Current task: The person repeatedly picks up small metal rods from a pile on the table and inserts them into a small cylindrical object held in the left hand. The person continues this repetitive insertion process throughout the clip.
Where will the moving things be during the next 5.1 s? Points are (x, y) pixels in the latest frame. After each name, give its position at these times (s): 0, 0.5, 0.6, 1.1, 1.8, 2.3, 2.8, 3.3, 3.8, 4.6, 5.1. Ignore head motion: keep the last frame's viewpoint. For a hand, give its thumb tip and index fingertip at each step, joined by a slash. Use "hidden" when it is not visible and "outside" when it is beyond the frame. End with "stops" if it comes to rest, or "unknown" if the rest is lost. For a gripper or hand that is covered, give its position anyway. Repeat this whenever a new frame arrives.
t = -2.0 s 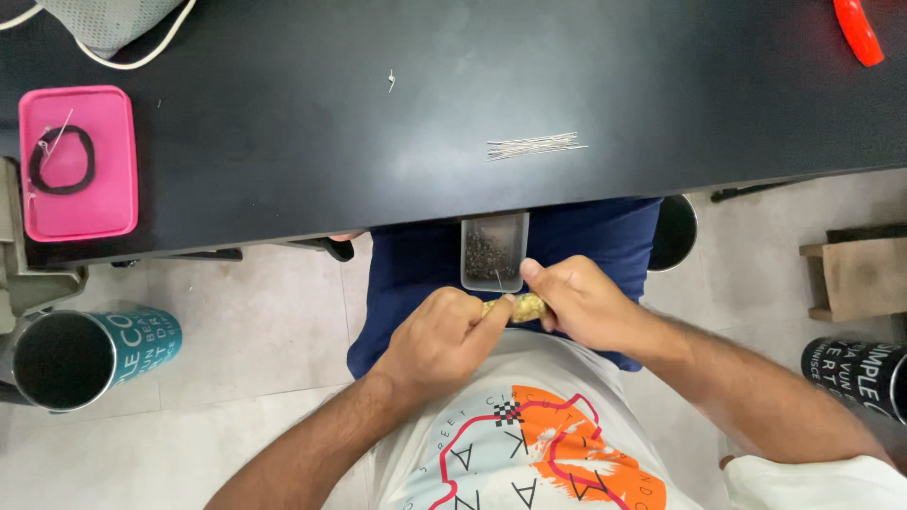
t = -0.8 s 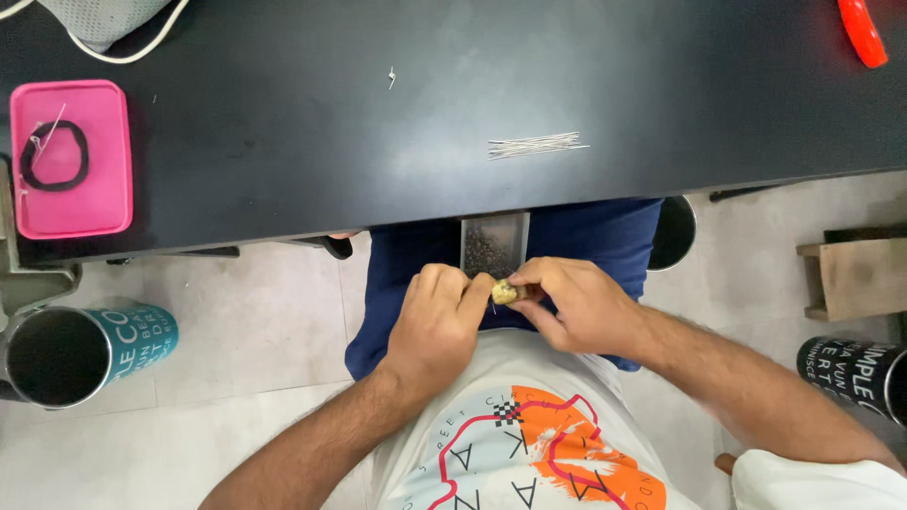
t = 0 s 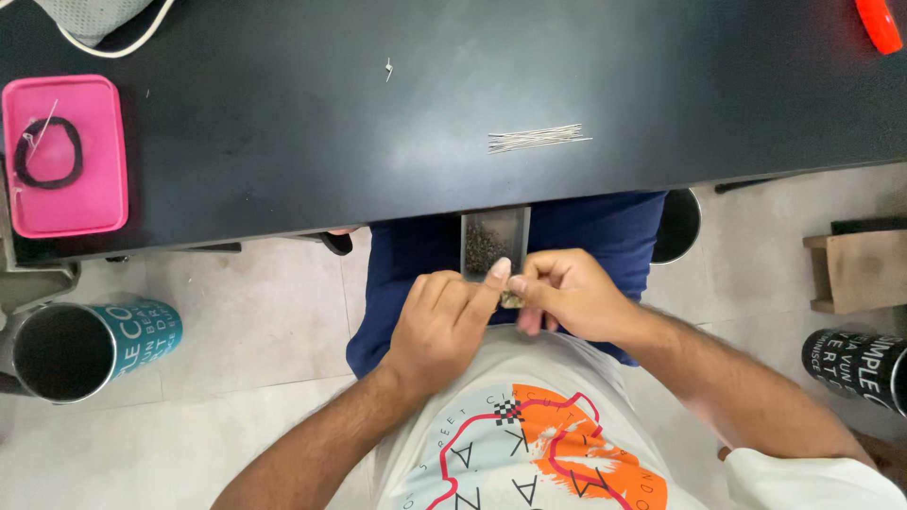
yellowish cylindrical tool with metal pin: hidden (497, 276) (492, 278) (468, 290) (471, 340) (453, 305) (465, 303) (477, 312) (471, 302) hidden hidden
short yellowish cylindrical winding cap: (512, 297) (581, 246) (593, 233) (578, 140) (575, 204) (572, 255) (534, 288) (526, 316) (513, 302) (522, 298) (522, 294)
thin metal rod: hidden hidden hidden hidden (540, 297) (492, 279) (499, 284) hidden hidden hidden hidden
left hand: (479, 286)/(508, 267) (496, 279)/(497, 267) (488, 265)/(488, 250) (493, 289)/(488, 263) (487, 360)/(503, 324) (477, 317)/(476, 288) (489, 310)/(485, 286) (503, 322)/(499, 294) (482, 288)/(499, 286) (485, 292)/(508, 287) (485, 291)/(507, 281)
right hand: (512, 285)/(518, 302) (582, 254)/(553, 227) (581, 251)/(557, 229) (558, 133)/(554, 133) (541, 327)/(530, 319) (567, 269)/(541, 239) (540, 306)/(546, 274) (527, 308)/(557, 322) (516, 311)/(518, 296) (524, 268)/(552, 313) (524, 264)/(546, 309)

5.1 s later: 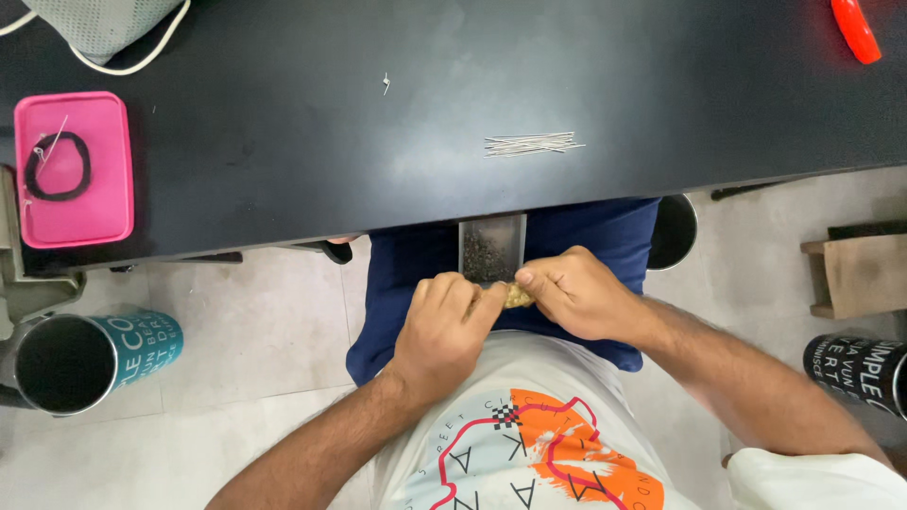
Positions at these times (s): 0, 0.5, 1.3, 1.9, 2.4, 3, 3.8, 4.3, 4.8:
yellowish cylindrical tool with metal pin: hidden hidden (468, 284) (466, 337) (466, 340) (466, 317) (483, 323) hidden hidden
short yellowish cylindrical winding cap: (519, 296) (509, 298) (570, 145) hidden hidden (541, 307) (530, 320) (514, 309) (519, 306)
thin metal rod: hidden hidden hidden (527, 300) (525, 310) (500, 298) (501, 305) hidden hidden
left hand: (482, 292)/(504, 283) (478, 290)/(501, 268) (483, 285)/(476, 240) (477, 346)/(489, 312) (478, 359)/(492, 325) (489, 324)/(486, 299) (495, 331)/(492, 328) (477, 306)/(503, 275) (476, 302)/(512, 278)
right hand: (520, 267)/(543, 311) (511, 291)/(517, 301) (553, 144)/(552, 140) (547, 289)/(533, 296) (543, 306)/(527, 322) (538, 330)/(549, 304) (518, 278)/(562, 343) (525, 290)/(545, 326) (515, 281)/(537, 326)

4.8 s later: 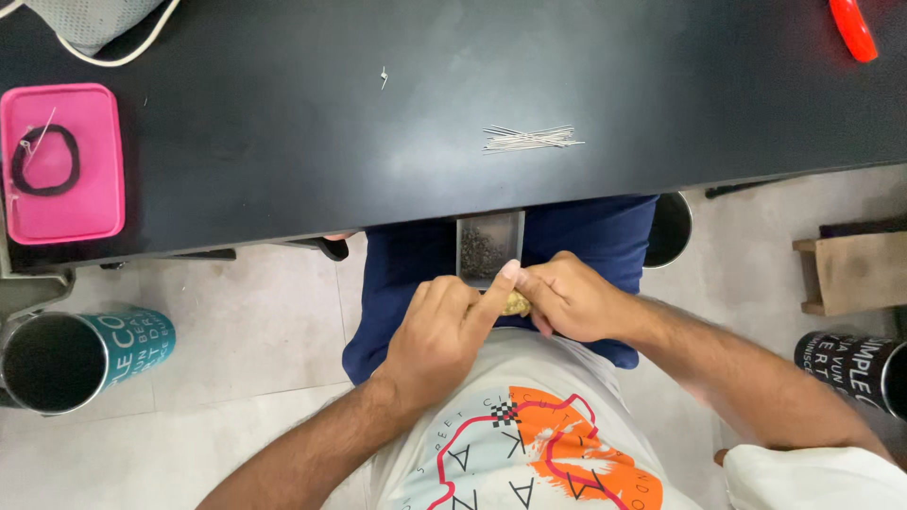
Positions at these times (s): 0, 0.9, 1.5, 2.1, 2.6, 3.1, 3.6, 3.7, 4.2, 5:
yellowish cylindrical tool with metal pin: hidden hidden (493, 294) (465, 293) (462, 343) (456, 322) (462, 310) (462, 309) (474, 317) hidden
short yellowish cylindrical winding cap: (516, 303) (512, 300) (564, 252) (570, 140) (577, 207) (585, 289) (537, 296) (531, 295) (520, 321) (515, 306)
thin metal rod: hidden hidden hidden hidden (520, 308) (500, 281) (496, 290) (497, 289) (504, 302) (489, 285)
left hand: (473, 298)/(510, 274) (480, 292)/(507, 268) (501, 292)/(498, 286) (487, 292)/(485, 268) (468, 358)/(491, 318) (472, 337)/(479, 301) (487, 318)/(483, 291) (486, 315)/(484, 291) (499, 326)/(495, 300) (481, 304)/(501, 297)
right hand: (513, 277)/(534, 323) (508, 267)/(520, 312) (564, 260)/(544, 230) (554, 137)/(551, 134) (544, 305)/(530, 310) (535, 293)/(535, 261) (539, 317)/(548, 294) (531, 315)/(537, 285) (527, 297)/(557, 327) (522, 282)/(528, 312)

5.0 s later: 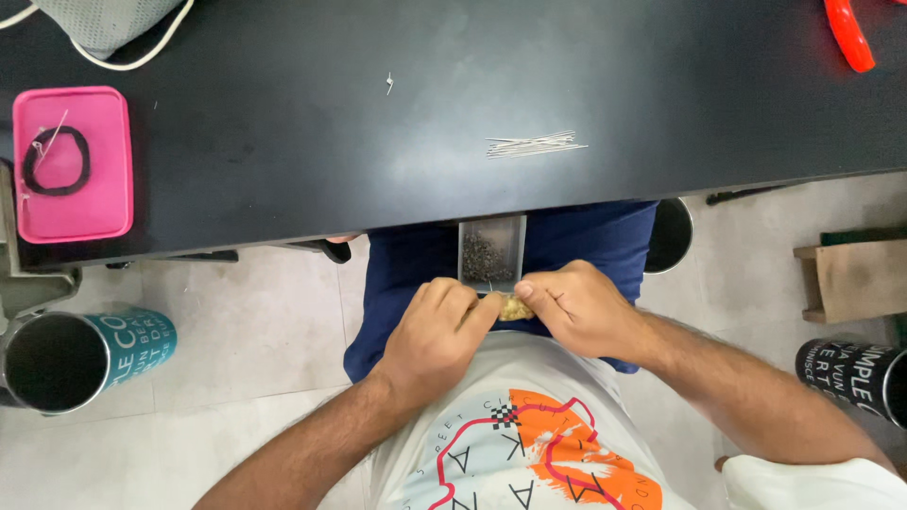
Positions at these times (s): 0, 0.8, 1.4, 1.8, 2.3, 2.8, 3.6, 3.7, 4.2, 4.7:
yellowish cylindrical tool with metal pin: hidden hidden (478, 295) (483, 303) (475, 278) (468, 310) (455, 317) (451, 311) (463, 311) (485, 318)
short yellowish cylindrical winding cap: (516, 306) (505, 292) (515, 298) (537, 264) (580, 152) (595, 172) (572, 260) (561, 274) (533, 299) (529, 316)
thin metal rod: hidden hidden hidden hidden hidden hidden (497, 275) (487, 275) (500, 295) (508, 282)
left hand: (482, 303)/(503, 297) (470, 282)/(493, 253) (475, 290)/(513, 269) (499, 299)/(493, 282) (490, 279)/(481, 221) (474, 312)/(480, 276) (474, 333)/(478, 300) (476, 320)/(473, 291) (489, 322)/(485, 295) (504, 331)/(500, 306)
right hand: (523, 283)/(529, 313) (510, 297)/(516, 287) (510, 271)/(522, 316) (536, 269)/(525, 245) (548, 156)/(546, 127) (553, 172)/(553, 165) (563, 273)/(538, 252) (558, 281)/(531, 260) (530, 316)/(542, 282) (534, 273)/(548, 334)

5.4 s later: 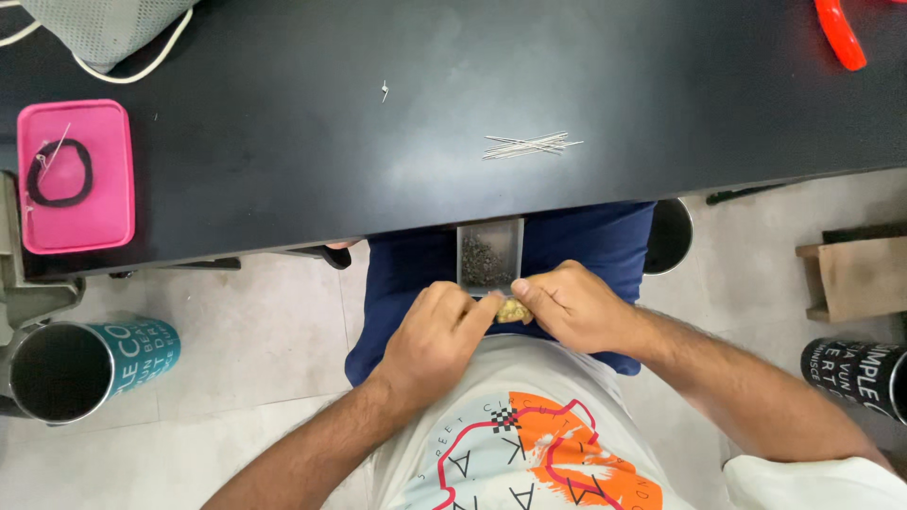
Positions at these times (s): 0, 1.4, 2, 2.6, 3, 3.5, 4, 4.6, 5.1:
yellowish cylindrical tool with metal pin: hidden (476, 298) (473, 304) (469, 308) (468, 348) (459, 329) (464, 313) (481, 325) hidden
short yellowish cylindrical winding cap: (513, 309) (514, 302) (587, 230) (582, 146) (575, 204) (564, 284) (537, 304) (526, 329) (504, 313)
thin metal rod: hidden hidden hidden hidden hidden (502, 295) (499, 298) (501, 332) hidden
left hand: (477, 307)/(499, 297) (477, 291)/(507, 273) (482, 274)/(482, 258) (488, 312)/(488, 282) (481, 361)/(499, 331) (476, 345)/(483, 312) (489, 321)/(483, 297) (502, 339)/(501, 305) (474, 299)/(487, 293)
right hand: (516, 282)/(527, 321) (509, 275)/(522, 319) (576, 248)/(553, 226) (554, 144)/(552, 142) (533, 315)/(522, 324) (529, 304)/(518, 261) (535, 322)/(546, 300) (517, 351)/(538, 319) (500, 343)/(506, 305)

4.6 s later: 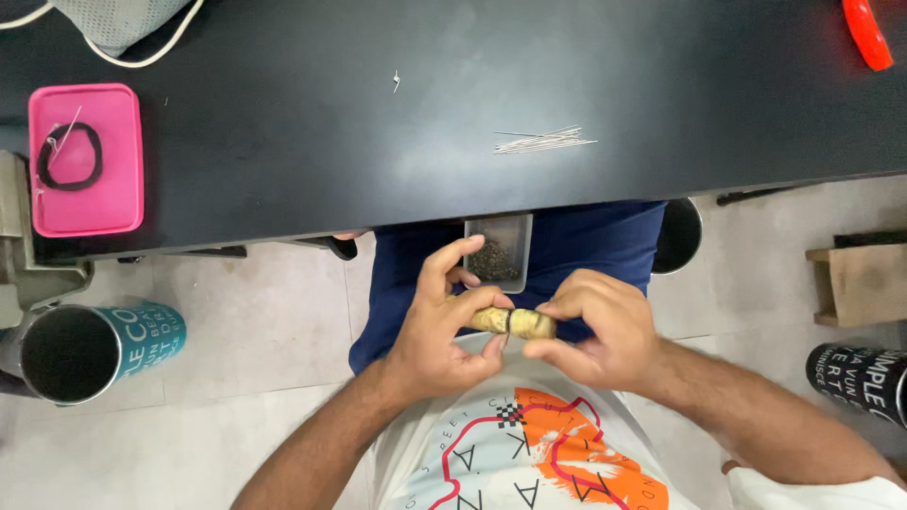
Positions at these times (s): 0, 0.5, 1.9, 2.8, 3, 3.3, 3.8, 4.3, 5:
yellowish cylindrical tool with metal pin: (488, 319) hidden hidden (498, 301) (490, 296) (476, 288) (483, 302) (471, 345) (475, 337)
short yellowish cylindrical winding cap: (533, 324) (511, 307) (524, 298) (570, 256) (594, 240) (577, 135) (601, 146) (588, 211) (567, 312)
left hand: (509, 333)/(508, 299) (481, 292)/(495, 287) (485, 288)/(511, 285) (506, 297)/(504, 285) (494, 276)/(496, 259) (490, 289)/(483, 236) (480, 301)/(486, 275) (487, 365)/(504, 332) (492, 357)/(506, 332)
right hand: (524, 346)/(545, 314) (506, 337)/(513, 300) (525, 273)/(534, 316) (569, 262)/(551, 234) (582, 250)/(560, 230) (556, 136)/(556, 132) (569, 138)/(567, 136) (532, 318)/(530, 318) (531, 319)/(528, 318)

